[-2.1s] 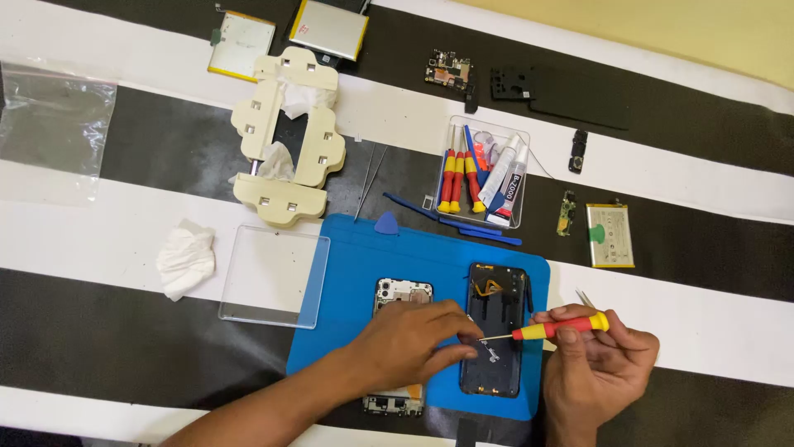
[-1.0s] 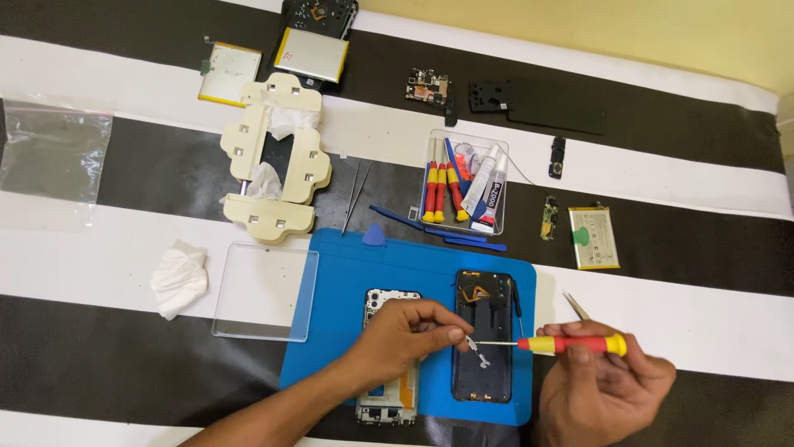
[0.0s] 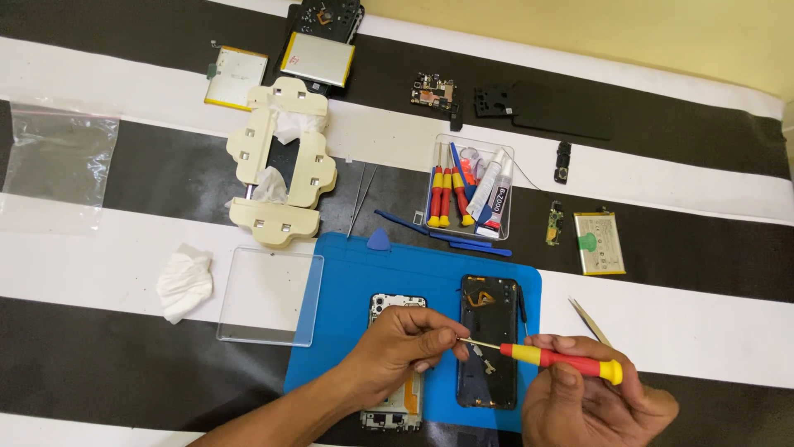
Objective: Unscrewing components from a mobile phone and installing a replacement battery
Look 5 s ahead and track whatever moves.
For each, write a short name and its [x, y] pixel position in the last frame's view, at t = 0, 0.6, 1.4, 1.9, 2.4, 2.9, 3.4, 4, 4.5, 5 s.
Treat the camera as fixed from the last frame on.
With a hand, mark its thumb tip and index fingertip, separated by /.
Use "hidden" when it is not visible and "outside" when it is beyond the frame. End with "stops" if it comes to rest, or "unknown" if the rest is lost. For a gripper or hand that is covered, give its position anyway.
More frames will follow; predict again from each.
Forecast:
right hand: [569, 354]/[623, 381] [592, 372]/[611, 370] [577, 358]/[627, 381] [572, 361]/[626, 381] [565, 352]/[623, 379] [567, 368]/[569, 350] [561, 359]/[580, 348] [559, 352]/[578, 352] [560, 357]/[630, 372] [561, 358]/[628, 355]

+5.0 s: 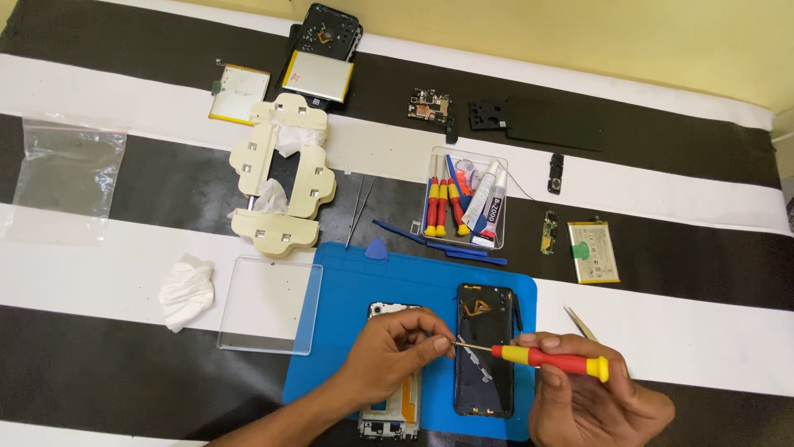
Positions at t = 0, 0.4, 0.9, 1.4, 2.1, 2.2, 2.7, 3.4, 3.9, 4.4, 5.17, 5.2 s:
red and yellow screwdriver: [541, 358] [541, 357] [542, 353] [439, 312] [432, 300] [433, 299] [423, 299] [422, 299] [416, 301] [414, 302] stops
left hand: [446, 339]/[453, 343] [448, 342]/[454, 343] [411, 306]/[420, 309] [365, 261]/[384, 270] [360, 254]/[381, 264] stops
right hand: [553, 363]/[617, 359] [553, 358]/[604, 368] [554, 356]/[615, 364] [445, 323]/[463, 290] [438, 307]/[466, 281] [435, 304]/[443, 286] [425, 304]/[436, 279] [424, 307]/[435, 280] [422, 307]/[440, 282] [418, 311]/[438, 285] [416, 316]/[431, 290] [416, 318]/[430, 291]

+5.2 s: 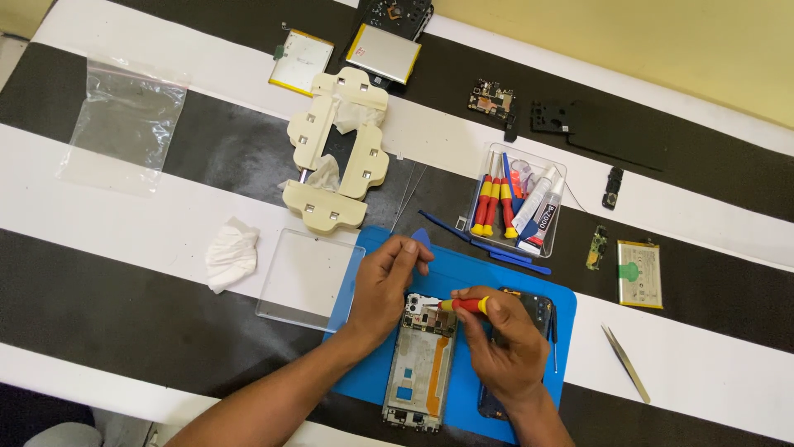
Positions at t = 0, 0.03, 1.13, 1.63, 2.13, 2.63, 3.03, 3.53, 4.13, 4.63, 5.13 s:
red and yellow screwdriver: [460, 304] [460, 305] [448, 296] [447, 297] [445, 294] [449, 297] [443, 298] [547, 285] [603, 355] [605, 320] [598, 334]
opened phone frame with circuit board: [421, 363] [421, 363] [421, 363] [421, 363] [421, 363] [421, 363] [421, 363] [421, 363] [410, 346] [407, 331] [408, 332]
left hand: [413, 245]/[431, 259] [413, 245]/[431, 259] [416, 246]/[433, 260] [414, 244]/[432, 259] [415, 245]/[431, 262] [413, 244]/[432, 259] [413, 242]/[431, 259] [433, 262]/[437, 261] [433, 380]/[441, 298] [444, 370]/[471, 303] [466, 316]/[472, 305]
right hand: [462, 316]/[489, 294] [461, 317]/[488, 295] [438, 311]/[459, 290] [458, 304]/[451, 291] [440, 315]/[450, 287] [459, 296]/[450, 296] [449, 303]/[442, 300] [547, 297]/[594, 295] [598, 364]/[632, 350] [591, 336]/[654, 323] [594, 338]/[645, 327]

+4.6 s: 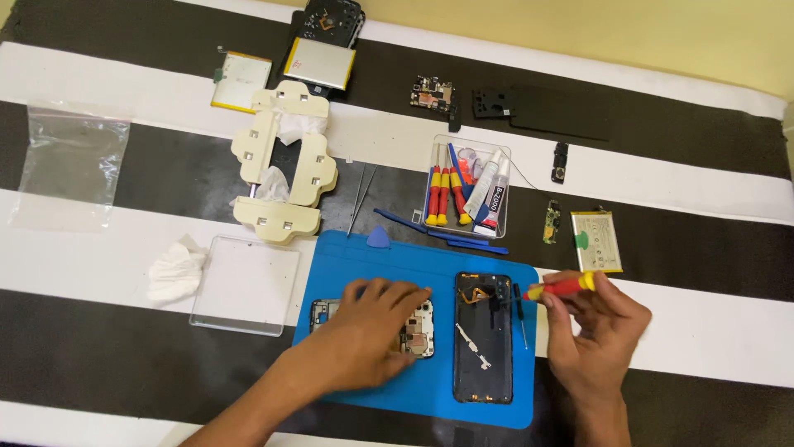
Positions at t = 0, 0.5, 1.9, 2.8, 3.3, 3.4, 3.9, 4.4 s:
red and yellow screwdriver: [556, 288] [553, 303] [539, 310] [557, 336] [556, 343] [557, 343] [560, 337] [558, 334]
left hand: [412, 360]/[431, 292] [427, 304]/[433, 293] [472, 338]/[471, 321] [463, 324]/[471, 322] [465, 330]/[473, 328] [466, 331]/[475, 329] [463, 326]/[473, 325] [465, 330]/[468, 330]
right hand: [546, 306]/[598, 283] [550, 308]/[593, 289] [539, 314]/[587, 297] [558, 339]/[633, 341] [622, 347]/[553, 334] [572, 349]/[579, 329] [560, 342]/[643, 338] [557, 333]/[620, 321]

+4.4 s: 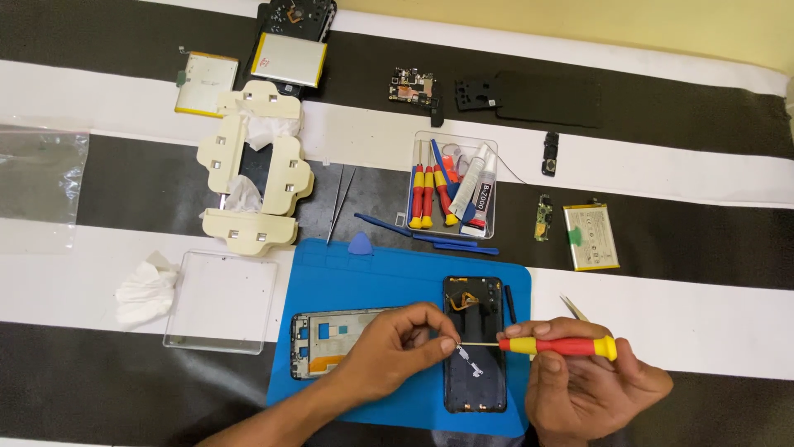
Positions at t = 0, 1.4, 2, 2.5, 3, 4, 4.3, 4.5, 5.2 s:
red and yellow screwdriver: [548, 346] [543, 350] [536, 350] [583, 320] [534, 313] [529, 312] [536, 312] [533, 311] [523, 309]
left hand: [453, 341]/[455, 340] [444, 330]/[453, 339] [444, 331]/[452, 336] [467, 350]/[466, 346] [468, 342]/[465, 333] [416, 299]/[426, 290] [407, 293]/[418, 287] stops
right hand: [548, 345]/[615, 332] [545, 353]/[596, 332] [531, 353]/[596, 342] [583, 317]/[633, 312] [533, 321]/[569, 300] [527, 320]/[561, 296] [533, 320]/[572, 298] [529, 319]/[570, 301] [519, 320]/[560, 298]

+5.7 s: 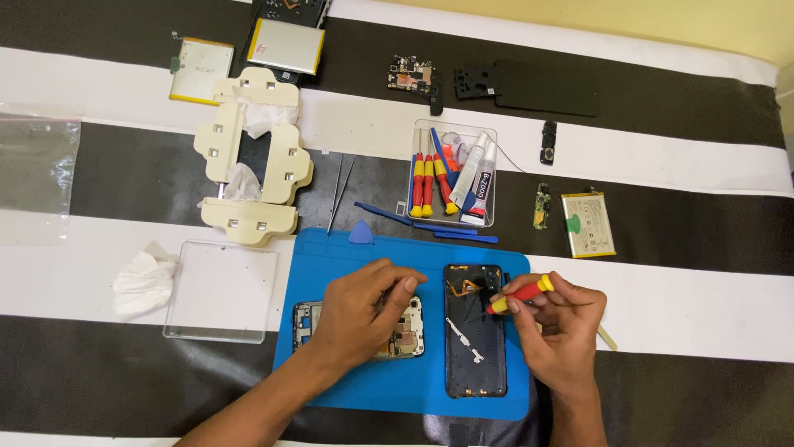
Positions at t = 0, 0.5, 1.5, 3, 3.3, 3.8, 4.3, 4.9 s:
red and yellow screwdriver: [515, 297] [505, 291] [471, 272] [477, 286] [472, 287] [465, 285] [448, 296] [429, 289]
left hand: [412, 283]/[424, 279] [416, 286]/[423, 275] [405, 290]/[411, 284] [393, 299]/[415, 300] stops
right hand: [513, 308]/[552, 285] [506, 298]/[549, 275] [473, 279]/[506, 252] [476, 294]/[520, 277] [468, 296]/[510, 276] [461, 295]/[502, 276] [442, 307]/[441, 284] [422, 320]/[437, 279]

